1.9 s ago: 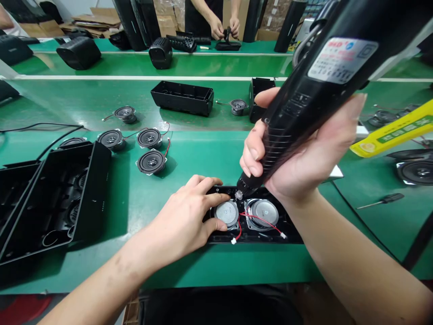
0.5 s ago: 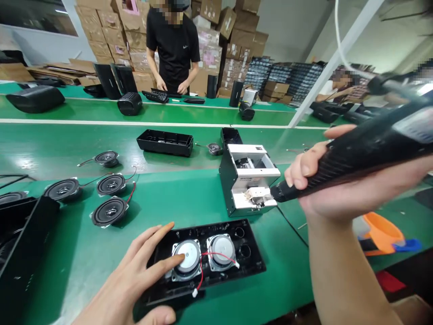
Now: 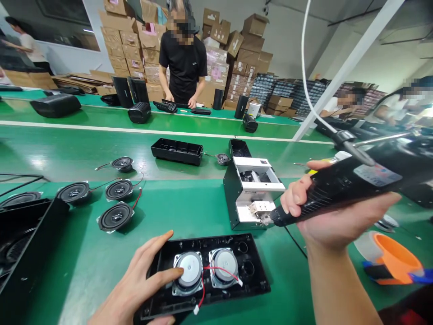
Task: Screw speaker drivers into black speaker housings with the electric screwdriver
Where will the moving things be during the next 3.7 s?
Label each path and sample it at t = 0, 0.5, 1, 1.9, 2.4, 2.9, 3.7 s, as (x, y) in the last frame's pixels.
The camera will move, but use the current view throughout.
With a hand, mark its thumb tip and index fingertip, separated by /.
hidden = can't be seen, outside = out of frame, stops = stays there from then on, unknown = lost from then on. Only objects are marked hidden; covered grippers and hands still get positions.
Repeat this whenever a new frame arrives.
black electric screwdriver: (342, 183) (238, 192) (171, 193) (169, 205) (180, 207) (167, 214) (169, 214)
left hand: (166, 304)/(181, 274) (169, 318)/(183, 285) outside/(184, 282) outside/(187, 281) outside/(187, 281) outside/(185, 286) outside/(185, 287)
right hand: outside/(311, 166) (270, 152)/(209, 159) (186, 187)/(157, 188) (184, 212)/(150, 203) (196, 216)/(158, 200) (189, 203)/(148, 198) (188, 196)/(157, 190)

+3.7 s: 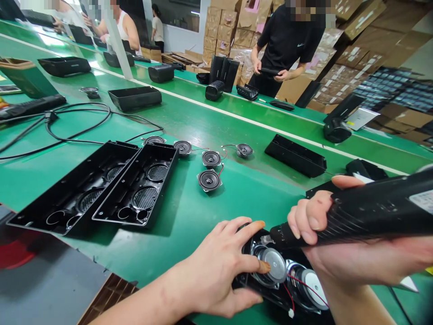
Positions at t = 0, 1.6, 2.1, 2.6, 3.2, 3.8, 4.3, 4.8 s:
black electric screwdriver: (365, 212) hidden hidden hidden hidden hidden hidden outside
round speaker driver: (244, 150) (244, 150) (270, 154) (270, 163) (239, 191) (246, 194) stops

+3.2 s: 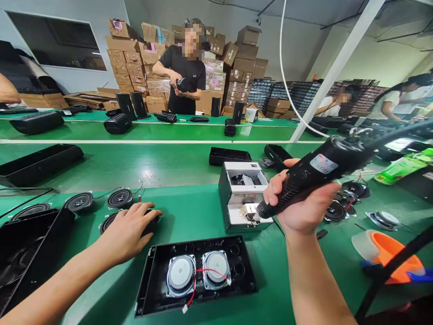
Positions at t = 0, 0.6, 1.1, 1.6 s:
black electric screwdriver: (311, 173) (291, 201) (273, 227) (264, 227)
left hand: (147, 228)/(160, 213) (203, 303)/(222, 266) (202, 301)/(217, 273) (204, 301)/(217, 274)

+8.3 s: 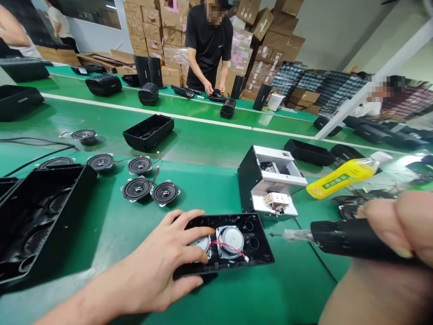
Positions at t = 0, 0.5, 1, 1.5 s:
black electric screwdriver: (343, 203) (281, 237) (275, 229) (265, 243)

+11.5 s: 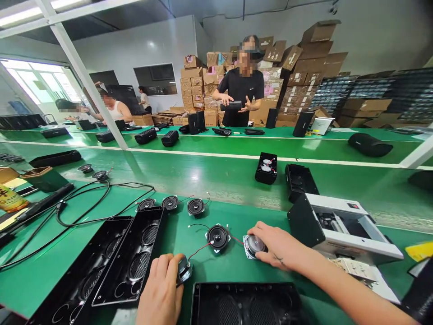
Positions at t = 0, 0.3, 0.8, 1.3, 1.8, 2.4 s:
round speaker driver: (181, 269) (180, 292) (167, 274) (229, 324) (231, 320) (232, 317)
round speaker driver: (254, 246) (262, 233) (270, 322) (271, 317) (265, 319) (265, 320)
left hand: (167, 280)/(184, 259) (165, 311)/(186, 277) (169, 288)/(172, 262) outside/(235, 312) outside/(237, 318) outside/(241, 317)
right hand: (255, 252)/(252, 237) (266, 240)/(261, 224) outside/(264, 303) outside/(272, 304) outside/(259, 308) outside/(263, 308)

